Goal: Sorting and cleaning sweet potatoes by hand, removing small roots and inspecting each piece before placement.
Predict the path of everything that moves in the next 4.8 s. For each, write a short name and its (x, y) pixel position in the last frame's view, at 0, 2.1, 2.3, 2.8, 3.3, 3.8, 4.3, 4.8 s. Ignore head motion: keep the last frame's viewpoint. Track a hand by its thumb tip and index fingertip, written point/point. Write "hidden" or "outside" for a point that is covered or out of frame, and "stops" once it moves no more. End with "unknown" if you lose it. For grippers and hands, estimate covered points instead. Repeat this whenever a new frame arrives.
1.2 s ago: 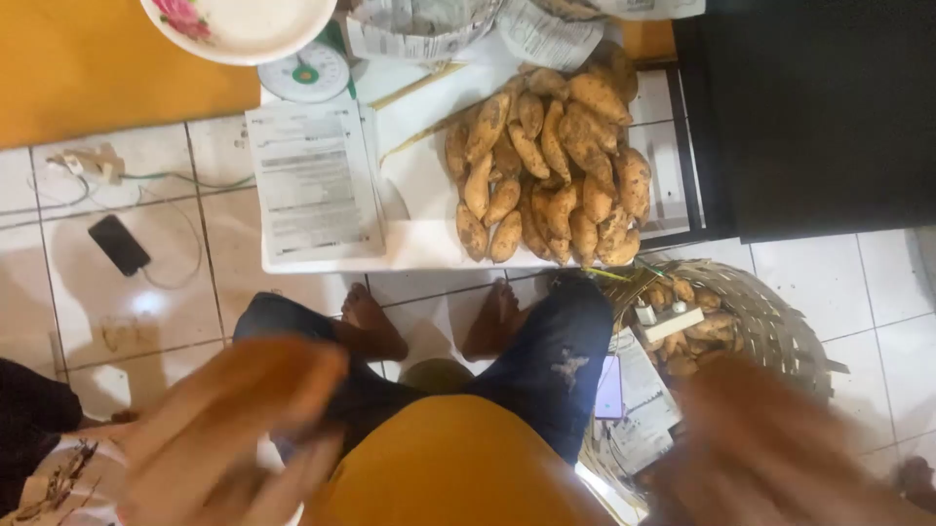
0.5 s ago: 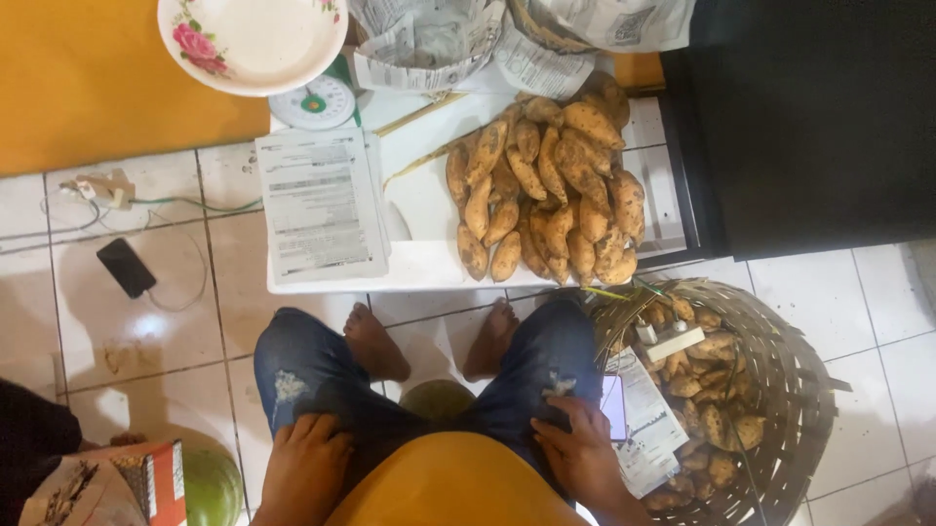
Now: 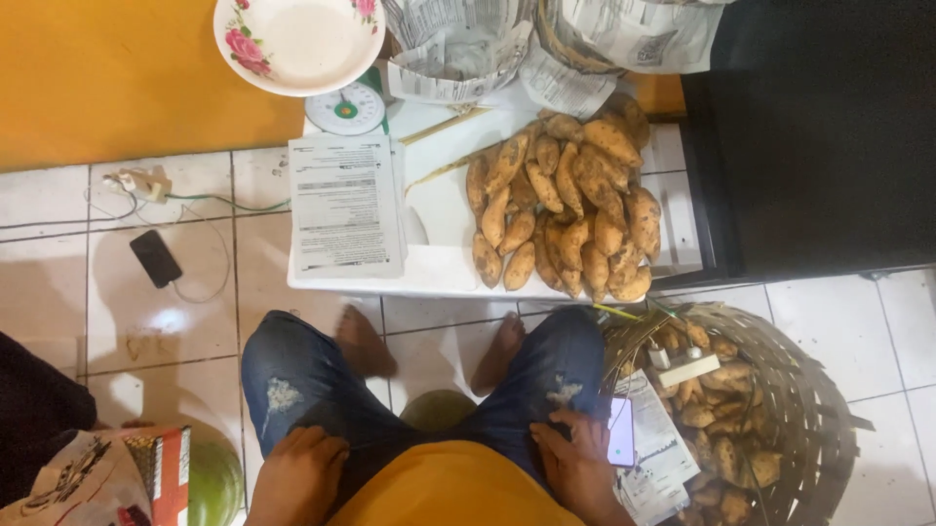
long tapered sweet potato: (598, 187) (598, 187) (598, 187) (598, 187) (598, 187) (598, 187) (590, 150) (575, 155)
left hand: (343, 452)/(346, 447) (410, 399)/(409, 391) (418, 369)/(418, 373) (408, 314)/(416, 306) (310, 275)/(298, 262) (319, 263)/(306, 261) stops
right hand: (539, 436)/(537, 424) (458, 404)/(458, 391) (461, 373)/(461, 358) (463, 340)/(464, 331) (572, 302)/(572, 294) (581, 281)/(582, 282) (593, 193)/(619, 171) (586, 200)/(604, 186)

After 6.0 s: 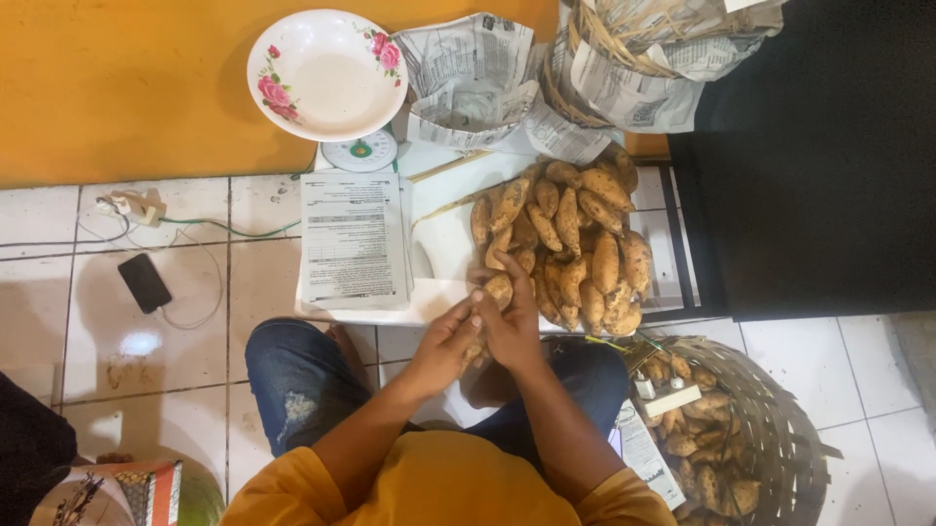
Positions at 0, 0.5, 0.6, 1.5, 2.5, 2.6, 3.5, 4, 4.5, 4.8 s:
long tapered sweet potato: (487, 310) (486, 335) (488, 337) (497, 329) (486, 317) (481, 315) (498, 321) (498, 338) stops
left hand: (478, 318)/(488, 293) (475, 316)/(494, 347) (476, 316)/(495, 358) (483, 319)/(494, 355) (499, 314)/(491, 299) (483, 301)/(479, 289) (485, 341)/(482, 314) (488, 331)/(506, 333) (485, 329)/(505, 367) (485, 328)/(499, 357)
right hand: (485, 292)/(499, 267) (494, 287)/(488, 296) (488, 294)/(489, 296) (481, 307)/(486, 303) (467, 337)/(476, 321) (468, 339)/(475, 328) (518, 304)/(521, 301) (530, 297)/(523, 295) (541, 275)/(527, 310) (523, 281)/(516, 302)

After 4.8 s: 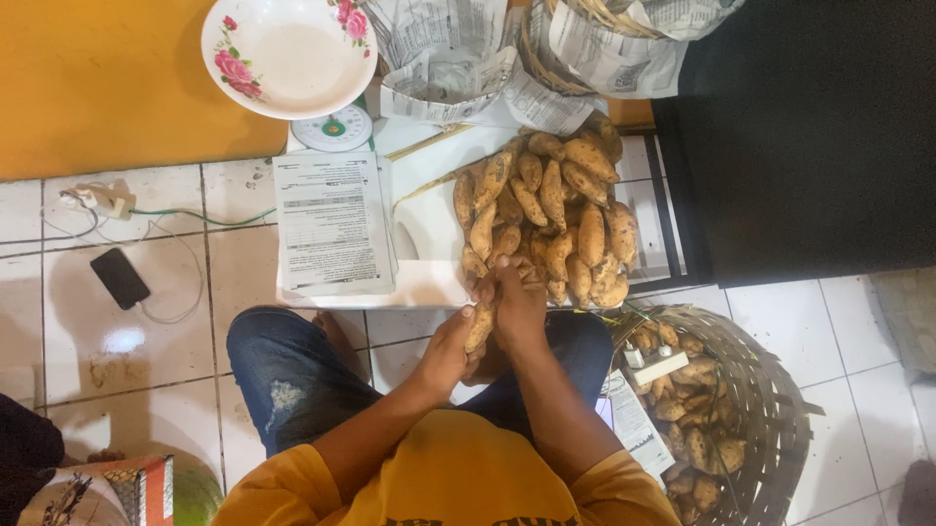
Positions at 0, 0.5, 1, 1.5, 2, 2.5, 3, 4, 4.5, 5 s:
long tapered sweet potato: (481, 320) (487, 295) (481, 293) (480, 283) (498, 288) (491, 322) (487, 301) (497, 301) (488, 304) (470, 302)
left hand: (468, 307)/(484, 335) (452, 290)/(453, 288) (494, 288)/(488, 274) (450, 284)/(447, 272) (478, 313)/(493, 316) (477, 314)/(485, 350) (458, 292)/(479, 307) (477, 299)/(481, 288) (466, 297)/(468, 291) (489, 304)/(469, 287)
right hand: (504, 257)/(498, 279) (468, 291)/(478, 297) (458, 312)/(469, 307) (494, 294)/(505, 266) (495, 284)/(500, 271) (503, 271)/(492, 289) (455, 303)/(467, 292) (469, 307)/(478, 298) (466, 304)/(471, 304) (462, 315)/(468, 313)

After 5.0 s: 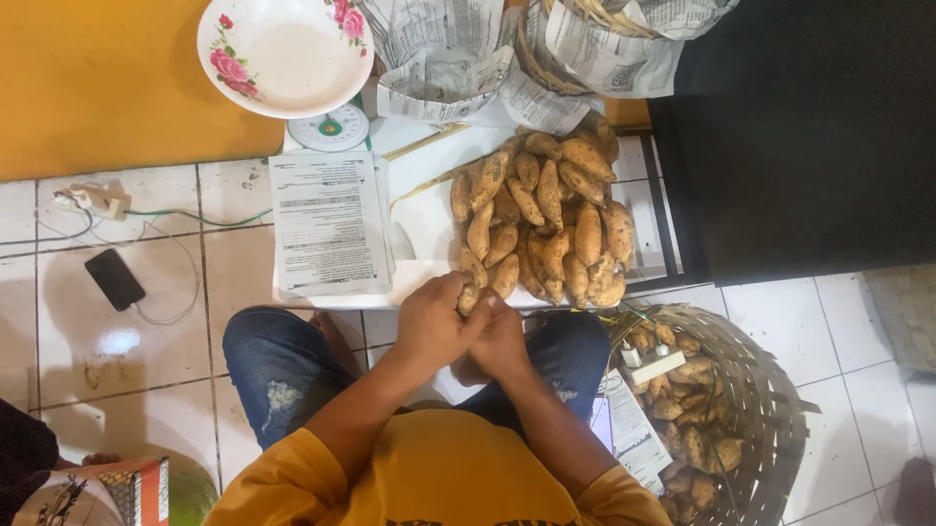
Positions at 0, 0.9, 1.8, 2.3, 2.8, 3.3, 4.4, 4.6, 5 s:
long tapered sweet potato: (469, 300) (467, 300) (468, 328) (454, 299) (473, 337) (476, 311) (471, 306) (479, 322) (484, 331)
left hand: (489, 301)/(469, 284) (495, 308)/(477, 283) (490, 302)/(491, 307) (477, 319)/(470, 296) (496, 342)/(493, 332) (474, 334)/(471, 313) (474, 302)/(483, 284) (474, 313)/(491, 306) (486, 329)/(492, 341)
right hand: (461, 313)/(468, 310) (452, 339)/(455, 330) (442, 372)/(447, 370) (489, 336)/(484, 316) (488, 295)/(484, 285) (493, 307)/(493, 292) (497, 310)/(501, 286) (487, 296)/(482, 284) (506, 268)/(491, 300)

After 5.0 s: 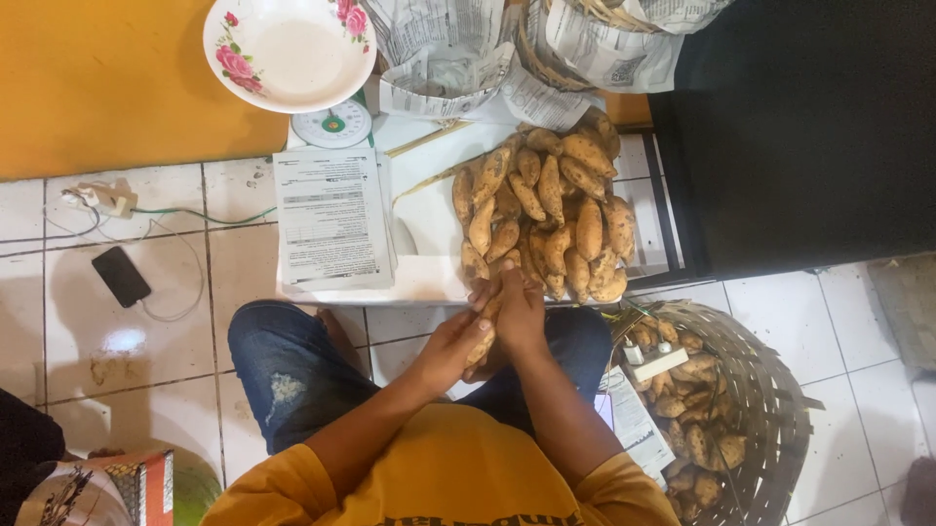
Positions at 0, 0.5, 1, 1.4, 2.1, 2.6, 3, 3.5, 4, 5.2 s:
long tapered sweet potato: (486, 321) (482, 305) (483, 326) (488, 316) (487, 324) (488, 323) (488, 319) (501, 290) (481, 298) (513, 304)
left hand: (487, 320)/(494, 333) (459, 292)/(481, 322) (475, 299)/(486, 340) (478, 302)/(494, 319) (468, 302)/(495, 340) (476, 305)/(489, 340) (473, 304)/(488, 337) (462, 291)/(466, 296) (478, 280)/(474, 272) (491, 335)/(497, 327)
right hand: (508, 259)/(493, 291) (471, 303)/(466, 295) (487, 284)/(483, 305) (504, 266)/(495, 285) (511, 268)/(494, 295) (538, 262)/(505, 292) (508, 263)/(489, 289) (481, 292)/(493, 298) (469, 316)/(473, 295) (550, 265)/(528, 271)

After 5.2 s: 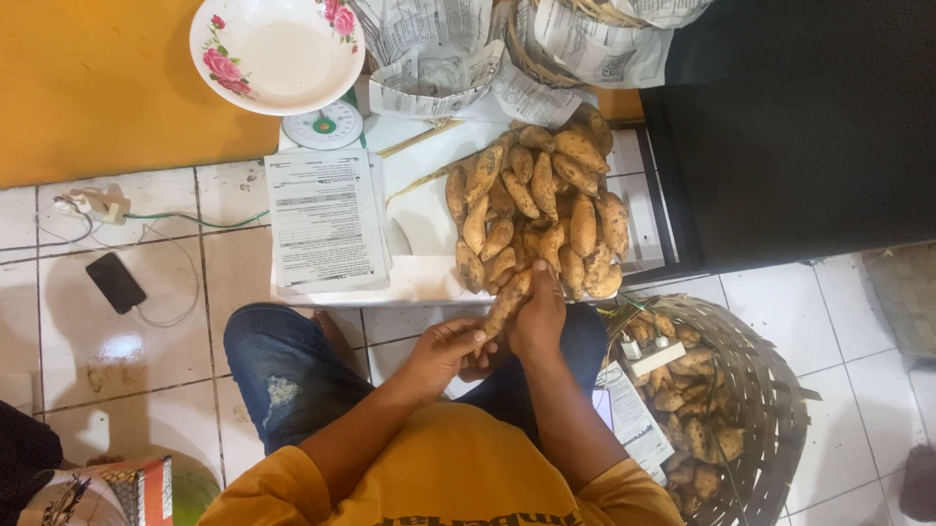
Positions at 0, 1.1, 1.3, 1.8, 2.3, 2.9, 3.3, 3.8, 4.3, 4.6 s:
long tapered sweet potato: (506, 304) (477, 296) (470, 293) (460, 287) (464, 302) (471, 293) (471, 300) (477, 299) (476, 300) (482, 324)
left hand: (485, 336)/(491, 327) (492, 318)/(476, 277) (479, 313)/(473, 276) (472, 290)/(461, 256) (467, 279)/(471, 258) (466, 280)/(464, 257) (466, 279)/(468, 255) (472, 291)/(469, 263) (474, 287)/(480, 269) (479, 298)/(488, 305)
right hand: (542, 264)/(519, 271) (463, 320)/(481, 300) (458, 324)/(464, 323) (474, 308)/(466, 330) (487, 304)/(472, 332) (472, 310)/(468, 314) (488, 300)/(468, 323) (488, 306)/(475, 310) (517, 293)/(492, 294) (490, 294)/(487, 263)

